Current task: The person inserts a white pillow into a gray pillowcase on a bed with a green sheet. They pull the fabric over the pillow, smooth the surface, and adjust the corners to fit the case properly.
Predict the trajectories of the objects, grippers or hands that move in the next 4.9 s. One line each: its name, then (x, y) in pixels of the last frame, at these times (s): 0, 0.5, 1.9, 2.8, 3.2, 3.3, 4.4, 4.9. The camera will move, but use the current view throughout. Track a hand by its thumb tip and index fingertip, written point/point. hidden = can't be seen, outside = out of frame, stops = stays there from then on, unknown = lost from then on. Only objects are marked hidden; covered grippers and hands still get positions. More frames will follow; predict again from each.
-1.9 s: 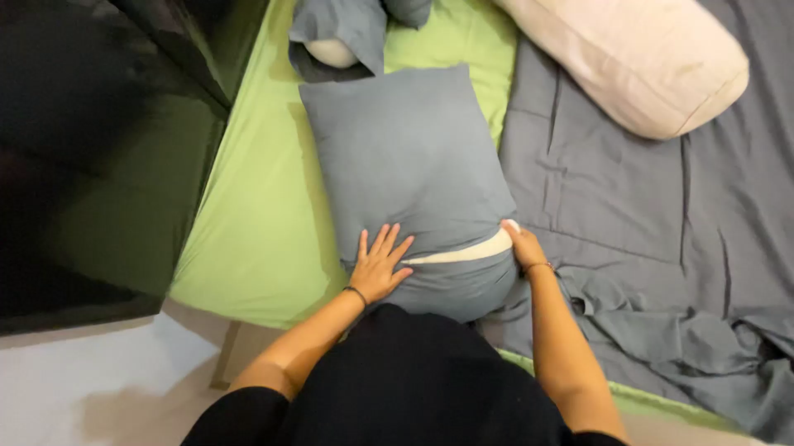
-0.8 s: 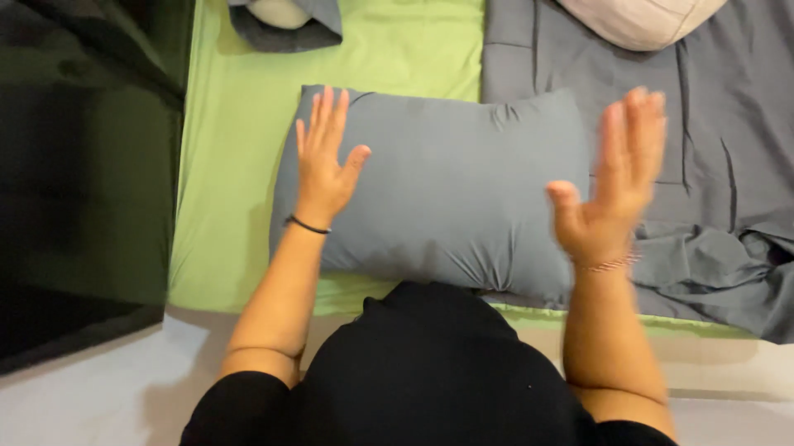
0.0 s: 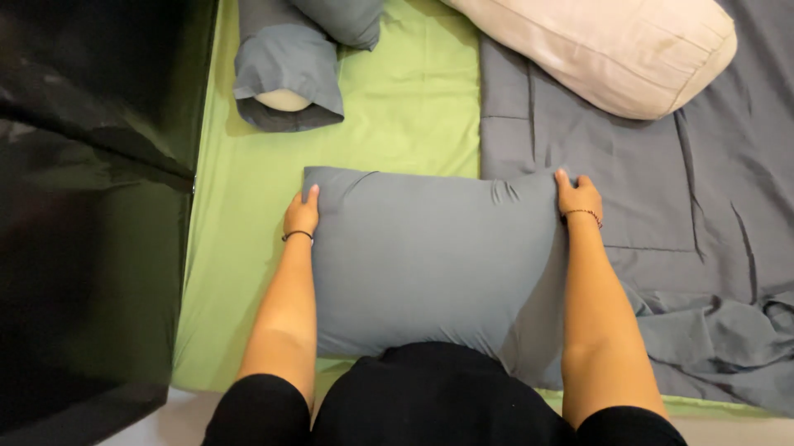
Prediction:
gray rectangular pillow: (434, 264) (433, 263) (244, 220) (250, 265) stops
long white bolster pillow: (595, 37) (595, 37) (595, 37) (595, 37) (595, 37) (595, 37) (595, 37) (718, 187)
gray bolster pillowcase: (726, 341) (726, 341) (726, 341) (759, 353) (704, 349) (669, 345) (345, 298) (351, 291)
left hand: (314, 187)/(304, 192) (296, 197)/(270, 182) (179, 419)/(190, 386) (421, 316)/(386, 286) (523, 338)/(509, 298) (480, 317)/(481, 304) (493, 315)/(440, 277) (497, 306)/(446, 269)
right hand: (560, 173)/(580, 179) (559, 171)/(588, 143) (428, 135)/(430, 97) (653, 346)/(686, 323) (567, 352)/(563, 345) (565, 368)/(558, 361) unknown

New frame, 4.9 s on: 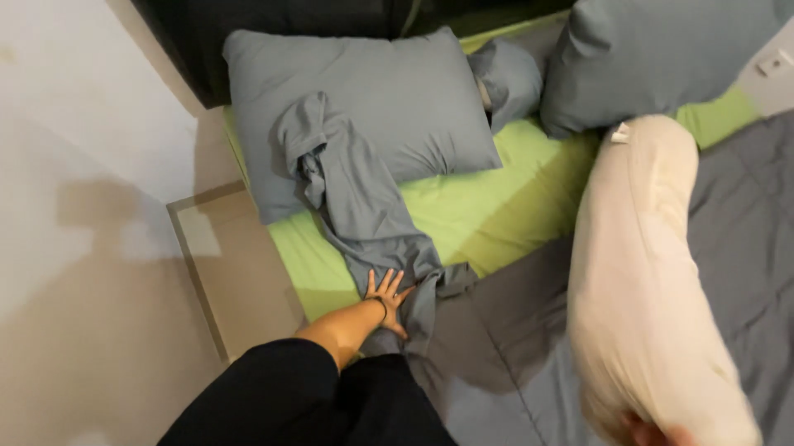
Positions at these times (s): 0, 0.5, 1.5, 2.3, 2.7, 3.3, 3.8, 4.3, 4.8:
gray bolster pillowcase: (362, 211) (362, 211) (375, 230) (377, 228) (370, 218) (434, 172) (398, 197) (392, 192) (386, 191)
left hand: (406, 338)/(412, 284) (404, 341)/(411, 298) (426, 339)/(427, 327) (402, 278)/(400, 282) (400, 335)/(405, 324) (402, 104)/(416, 87) (439, 224)/(431, 218) (446, 219)/(434, 215) (418, 226)/(412, 217)

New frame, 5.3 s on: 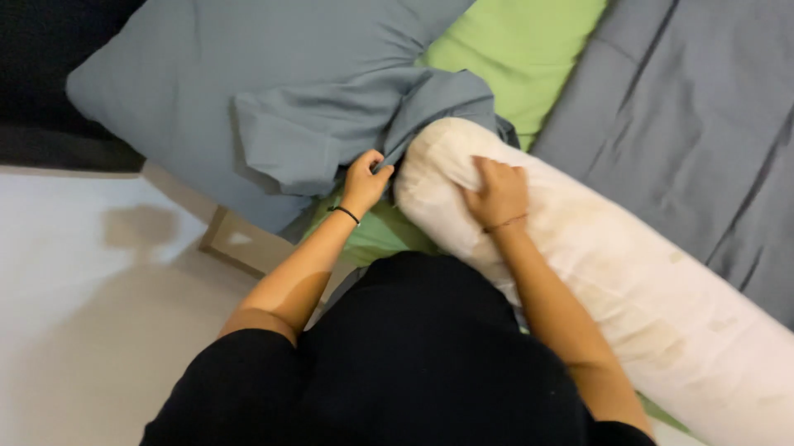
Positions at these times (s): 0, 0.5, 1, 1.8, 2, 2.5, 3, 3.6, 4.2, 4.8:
long white bolster pillow: (614, 291) (598, 265) (593, 269) (628, 299) (617, 273) (610, 255) (618, 290) (604, 269) (648, 300) (636, 306)
gray bolster pillowcase: (366, 124) (365, 121) (365, 120) (382, 123) (379, 118) (377, 119) (389, 122) (381, 119) (390, 134) (407, 158)
left hand: (390, 161)/(382, 157) (413, 133)/(407, 128) (427, 120)/(423, 120) (476, 185)/(476, 180) (448, 187)/(446, 171) (419, 181)/(411, 163) (452, 156)/(440, 139) (461, 203)/(455, 191) (483, 179)/(467, 166) (499, 226)/(492, 225)
right hand: (462, 179)/(473, 157) (456, 196)/(462, 168) (448, 192)/(461, 166) (464, 185)/(475, 167) (486, 152)/(501, 141) (474, 248)/(482, 207) (562, 240)/(552, 199) (467, 222)/(467, 202) (522, 251)/(519, 208) (579, 223)/(589, 209)

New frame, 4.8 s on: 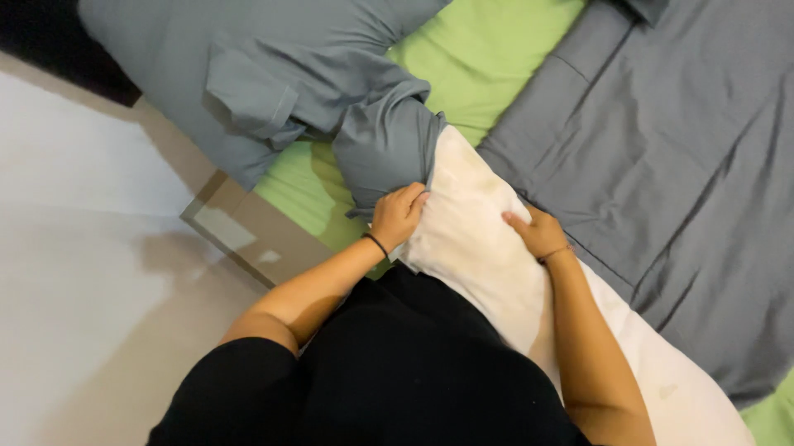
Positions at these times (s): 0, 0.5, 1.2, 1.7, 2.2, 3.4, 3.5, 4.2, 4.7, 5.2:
long white bolster pillow: (540, 291) (521, 294) (520, 283) (514, 281) (512, 301) (503, 297) (507, 296) (517, 306) stops
gray bolster pillowcase: (347, 111) (408, 85) (404, 116) (403, 123) (406, 135) (398, 121) (401, 121) (405, 144) (399, 139) (412, 144)
left hand: (425, 195)/(420, 195) (433, 212)/(432, 203) (458, 151)/(456, 141) (492, 151)/(474, 127) (500, 182)/(497, 186) (432, 225)/(427, 218) (435, 215)/(428, 207) (473, 217)/(473, 215) (494, 193)/(493, 170) (513, 240)/(515, 225)
right hand: (506, 213)/(521, 207) (481, 280)/(506, 264) (431, 224)/(443, 175) (411, 235)/(421, 200) (404, 252)/(404, 223) (498, 237)/(521, 202) (467, 215)/(491, 168) (431, 230)/(443, 203) (418, 234)/(428, 202) (435, 223)/(444, 197)

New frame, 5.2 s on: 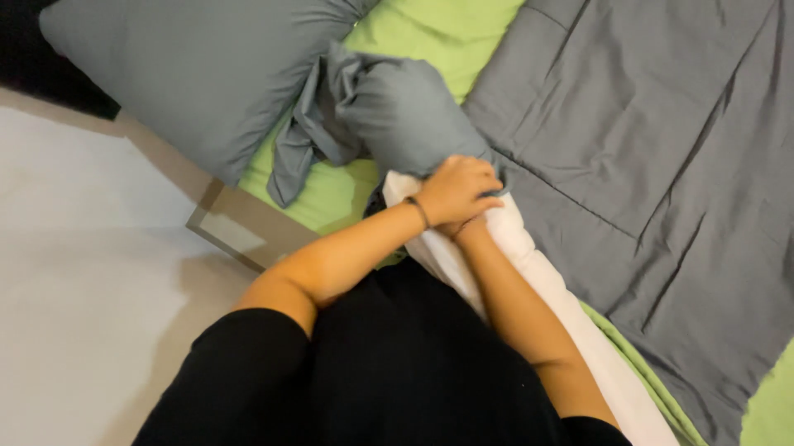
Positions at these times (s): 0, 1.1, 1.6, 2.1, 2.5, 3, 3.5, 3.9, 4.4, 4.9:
long white bolster pillow: (515, 273) (529, 262) (531, 265) (507, 298) (459, 304) (686, 351) (623, 306) (602, 278) (603, 270) (606, 270)
gray bolster pillowcase: (378, 118) (391, 114) (404, 112) (383, 114) (369, 123) (472, 64) (442, 149) (449, 142) (446, 141) (455, 144)
left hand: (495, 203)/(496, 188) (430, 192)/(430, 190) (482, 197)/(482, 194) (427, 205)/(431, 199) (380, 215)/(383, 211) (463, 197)/(474, 195) (435, 223)/(436, 219) (526, 187)/(513, 159) (548, 188)/(540, 189) (545, 218)/(544, 213)
right hand: (420, 199)/(427, 172) (434, 229)/(440, 194) (428, 216)/(433, 194) (474, 235)/(483, 205) (489, 293)/(498, 305) (608, 374)/outside (634, 279)/(665, 258) (502, 258)/(519, 208) (490, 256)/(509, 215) (524, 248)/(522, 224)

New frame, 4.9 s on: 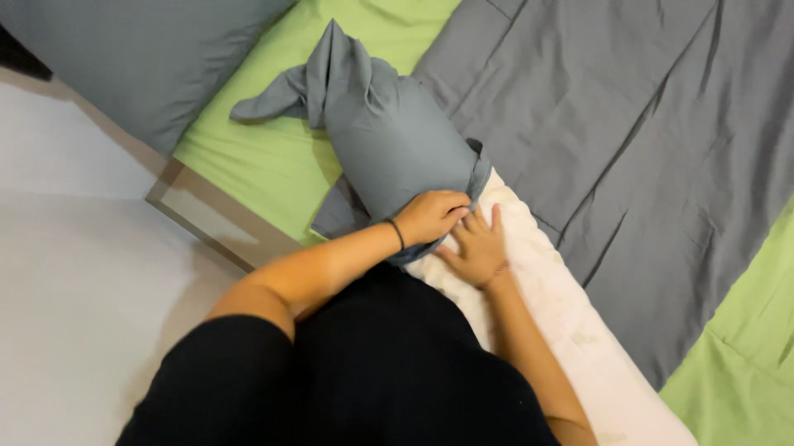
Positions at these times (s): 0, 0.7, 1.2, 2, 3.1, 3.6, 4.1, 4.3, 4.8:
long white bolster pillow: (521, 273) (495, 271) (513, 293) (511, 267) (560, 284) (569, 276) (560, 286) (568, 275) (570, 270)
gray bolster pillowcase: (378, 136) (399, 134) (407, 129) (560, 91) (642, 137) (634, 130) (633, 153) (639, 152) (598, 140)
left hand: (464, 217)/(465, 213) (384, 219)/(375, 186) (400, 184)/(386, 155) (495, 243)/(532, 208) (591, 305)/(615, 272) (583, 293)/(602, 245) (572, 278)/(573, 253) (572, 278)/(575, 246) (567, 276)/(566, 235)
right hand: (446, 246)/(446, 222) (534, 215)/(532, 198) (492, 317)/(511, 292) (633, 346)/(642, 341) (636, 276)/(635, 276) (592, 182)/(618, 161) (540, 261)/(542, 260) (554, 266)/(559, 256) (658, 244)/(659, 234)

